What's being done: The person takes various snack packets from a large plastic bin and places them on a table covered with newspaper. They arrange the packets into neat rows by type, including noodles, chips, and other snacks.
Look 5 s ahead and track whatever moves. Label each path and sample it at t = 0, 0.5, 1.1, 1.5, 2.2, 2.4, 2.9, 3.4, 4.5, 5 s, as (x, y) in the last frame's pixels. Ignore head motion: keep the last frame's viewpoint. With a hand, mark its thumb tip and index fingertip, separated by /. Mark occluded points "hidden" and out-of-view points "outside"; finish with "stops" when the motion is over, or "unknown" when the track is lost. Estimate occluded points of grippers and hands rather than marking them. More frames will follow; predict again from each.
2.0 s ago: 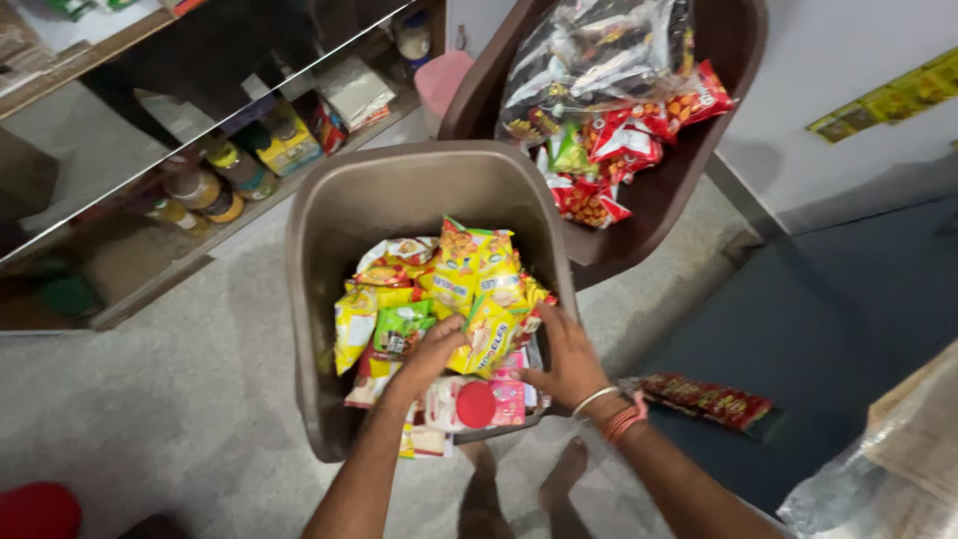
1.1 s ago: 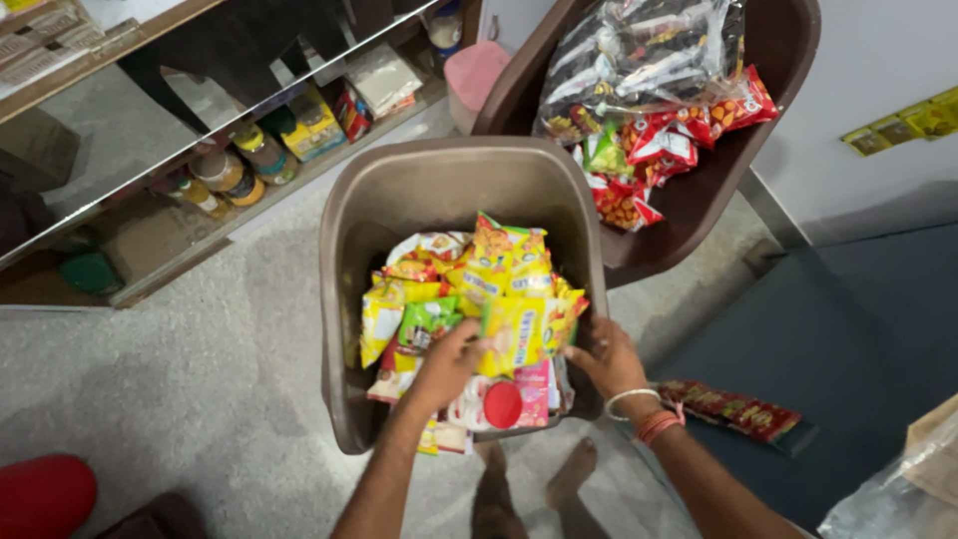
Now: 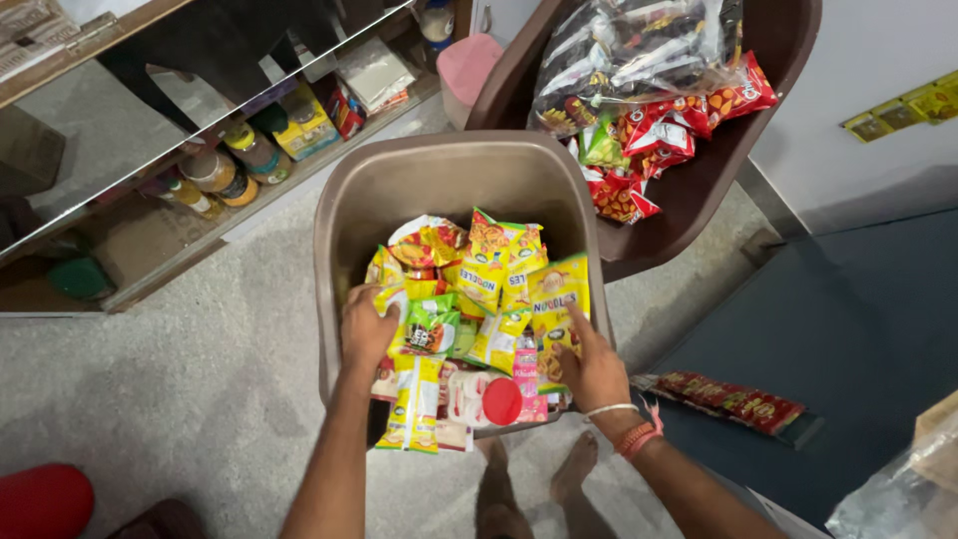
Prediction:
yellow noodles packet: (560, 311) (550, 260) (565, 364) (556, 357) (586, 322) (558, 291) (579, 302) (599, 342) (600, 400) outside
yellow noodles packet: (385, 292) (540, 313) (549, 393) (547, 385) (558, 361) (538, 341) (567, 340) (594, 375) (607, 412) (933, 529)
yellow noodles packet: (413, 403) (413, 403) (413, 403) (413, 403) (416, 393) (445, 403) (552, 403) (607, 433) (667, 461) outside
left hand: (395, 306)/(379, 289) (555, 362)/(540, 318) (554, 347)/(540, 334) (511, 341)/(521, 342) (398, 395)/(383, 400) (411, 383)/(404, 371) (485, 352)/(485, 337) (574, 373)/(570, 354) (608, 393)/(606, 353) (801, 416)/(831, 422)
right hand: (562, 351)/(573, 304) (530, 351)/(562, 308) (553, 385)/(549, 393) (551, 403)/(552, 395) (556, 388)/(570, 373) (552, 376)/(568, 338) (556, 365)/(567, 352) (589, 391)/(575, 390) (612, 436)/(601, 402) outside

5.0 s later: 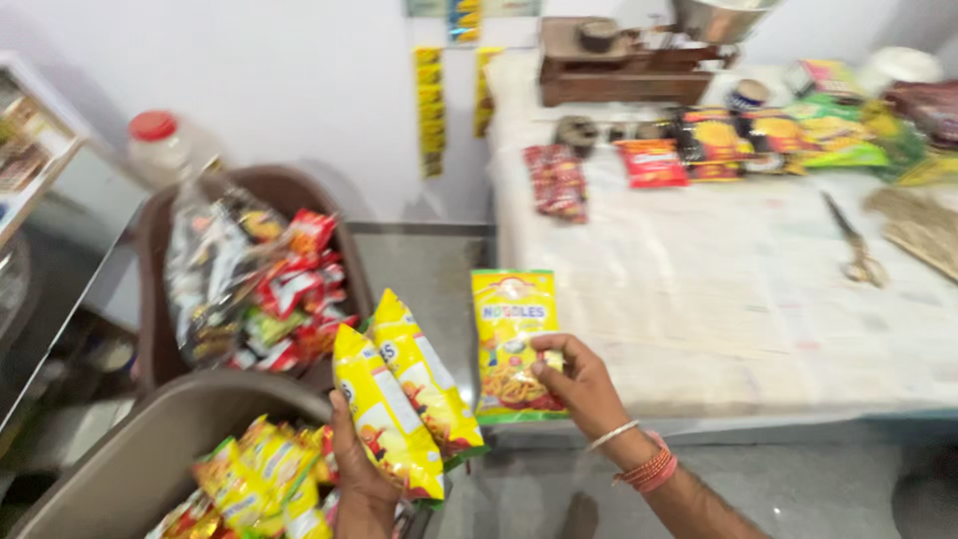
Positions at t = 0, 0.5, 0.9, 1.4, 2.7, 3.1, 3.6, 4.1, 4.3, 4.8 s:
yellow noodles packet: (516, 344) (673, 288) (659, 291) (679, 287) stops
yellow noodles packet: (424, 374) (616, 334) (626, 313) (635, 276) (830, 239) (861, 244) (916, 236) (927, 242) (940, 239) (931, 234)
yellow noodles packet: (383, 415) (601, 351) (612, 326) (620, 283) (821, 247) (848, 248) (899, 244) (903, 248) (914, 241) (907, 232)
brass-handled scissors: (852, 243) (852, 243) (852, 243) (852, 243) (810, 319) (793, 294) stops
straw hand broom: (916, 232) (916, 232) (916, 232) (916, 232) (916, 232) (916, 232) outside outside stops
left hand: (332, 397)/(383, 365) (526, 338)/(549, 318) (537, 311)/(564, 298) (554, 268)/(578, 260) (757, 231)/(764, 232) (789, 226)/(796, 230) (839, 218)/(848, 226) (852, 219)/(860, 233) (872, 215)/(878, 231) (892, 202)/(892, 222)
right hand: (536, 370)/(532, 349) (707, 303)/(712, 268) (642, 311)/(661, 257) (764, 277)/(796, 250) (797, 307)/(793, 294) (946, 285)/outside outside outside (932, 266)/(901, 246) (886, 254)/(884, 220)

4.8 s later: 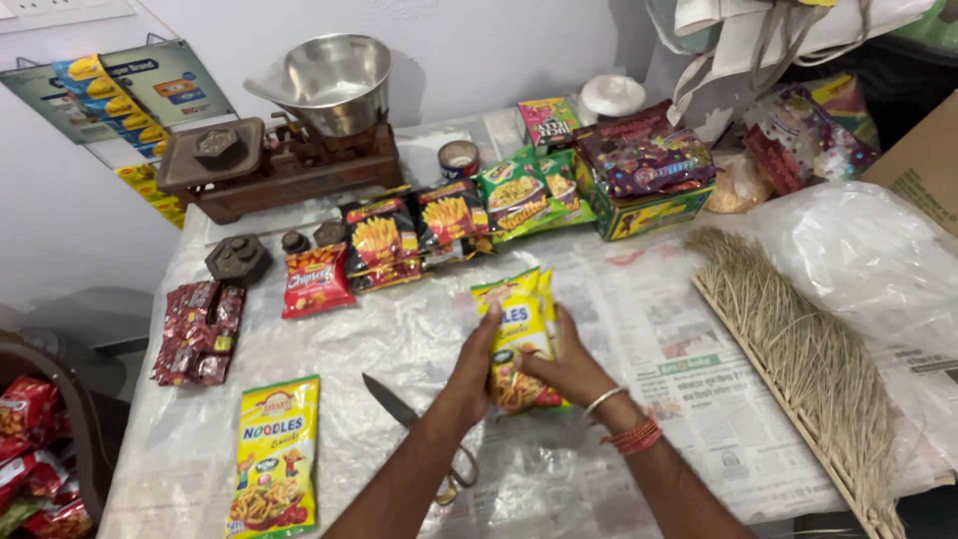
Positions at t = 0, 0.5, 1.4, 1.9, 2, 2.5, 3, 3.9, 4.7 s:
yellow noodles packet: (545, 337) (601, 257) (615, 253) (609, 258) (609, 258) hidden hidden hidden hidden
yellow noodles packet: (515, 341) (567, 272) (571, 260) (567, 270) (567, 270) hidden hidden hidden hidden
left hand: (495, 306)/(527, 316) (581, 322)/(548, 262) (587, 330)/(568, 265) (544, 337)/(517, 283) (524, 358)/(491, 307) outside outside outside outside
right hand: (517, 362)/(544, 303) (588, 265)/(597, 245) (628, 275)/(642, 260) (636, 303)/(668, 288) (606, 323)/(637, 301) outside outside outside outside

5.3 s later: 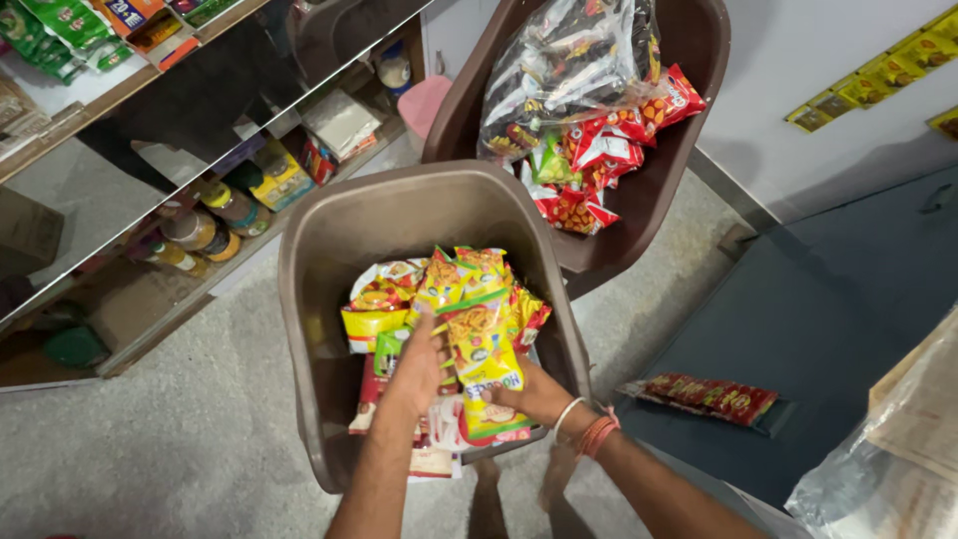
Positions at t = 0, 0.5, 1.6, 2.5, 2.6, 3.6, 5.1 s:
yellow noodles packet: (486, 364) (490, 363) (496, 301) (608, 366) (664, 376) outside hidden
yellow noodles packet: (437, 284) (437, 284) (439, 298) (535, 254) (572, 241) outside outside
yellow noodles packet: (484, 269) (484, 269) (484, 269) (583, 274) (612, 279) outside outside
left hand: (433, 310)/(460, 318) (435, 337)/(442, 328) (430, 338)/(438, 341) (521, 327)/(530, 319) (551, 316)/(560, 307) outside outside
right hand: (483, 394)/(478, 358) (528, 355)/(528, 353) (495, 308)/(496, 307) (579, 384)/(575, 365) (616, 388)/(610, 375) outside outside

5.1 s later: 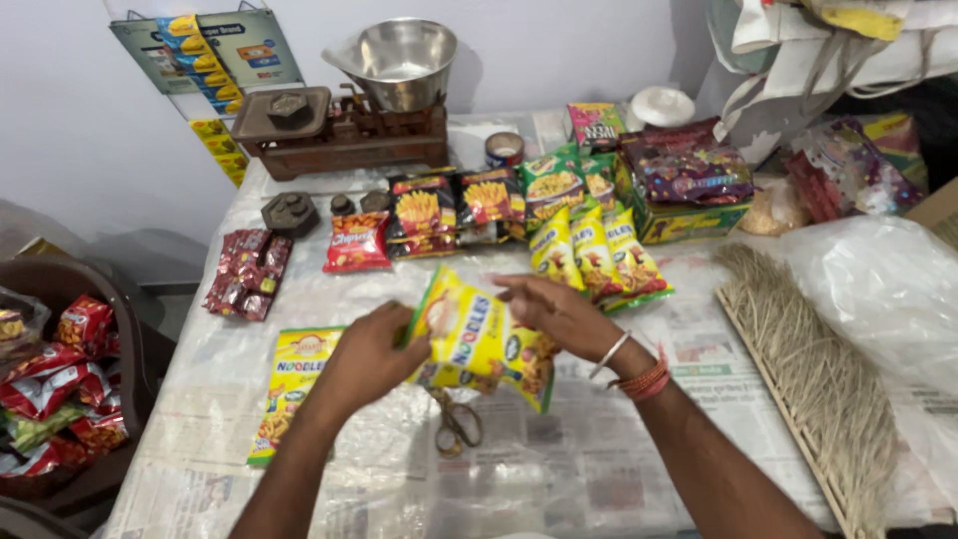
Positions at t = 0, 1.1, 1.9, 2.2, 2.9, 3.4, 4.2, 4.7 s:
yellow noodles packet: (476, 337) (567, 270) (520, 270) (511, 263) (517, 267) (515, 269) (477, 272) (486, 262)
yellow noodles packet: (509, 356) (642, 232) (586, 235) (588, 242) (573, 255) (607, 289) (520, 256) (523, 252)
left hand: (425, 342)/(410, 332) (587, 193)/(569, 216) (539, 208)/(529, 210) (521, 273)/(496, 244) (527, 268)/(496, 246) (523, 322)/(504, 277) (481, 311)/(465, 273) (516, 297)/(484, 259)
right hand: (515, 308)/(498, 283) (640, 229)/(654, 212) (588, 228)/(609, 204) (589, 232)/(621, 206) (578, 250)/(614, 214) (610, 281)/(645, 251) (480, 273)/(509, 233) (519, 287)/(514, 268)

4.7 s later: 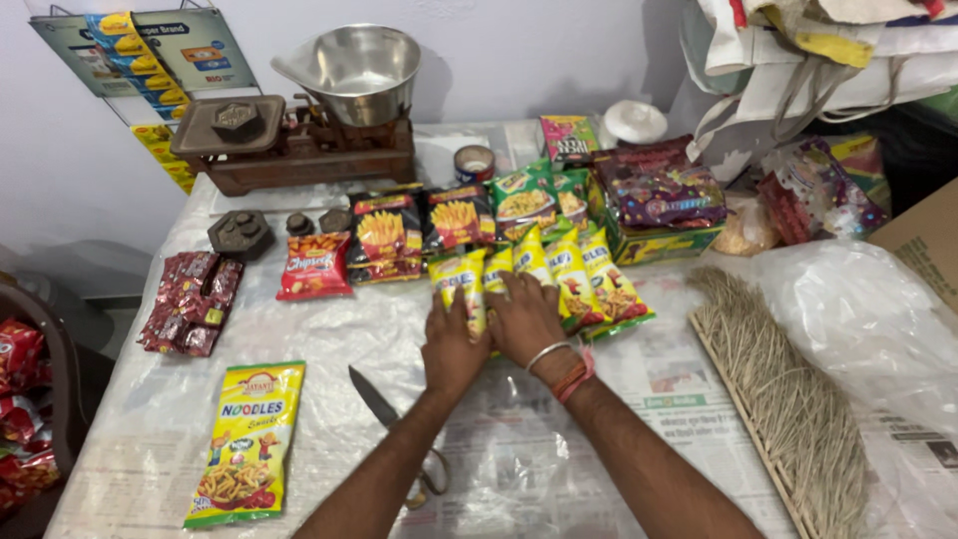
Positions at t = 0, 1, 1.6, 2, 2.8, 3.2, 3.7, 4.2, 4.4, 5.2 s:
yellow noodles packet: (249, 442) (249, 442) (228, 425) (227, 412) (522, 300) (526, 272) (530, 272) (525, 295) (521, 281) (519, 279)
brass-handled scissors: (398, 434) (398, 434) (380, 428) (374, 474) (384, 472) stops
left hand: (491, 327)/(456, 286) (441, 359)/(409, 332) (274, 451)/(223, 421) (260, 442)/(211, 422) (503, 318)/(498, 298) (505, 289)/(489, 265) (488, 320)/(465, 288) (480, 324)/(465, 288) (481, 326)/(468, 289) (493, 335)/(489, 307)
right hand: (493, 318)/(488, 297) (475, 366)/(483, 328) (371, 434)/(379, 408) (366, 484)/(366, 452) (555, 324)/(564, 288) (565, 297)/(555, 271) (564, 294)/(548, 269) (565, 301)/(548, 283) (554, 291)/(539, 273) (504, 318)/(497, 285)

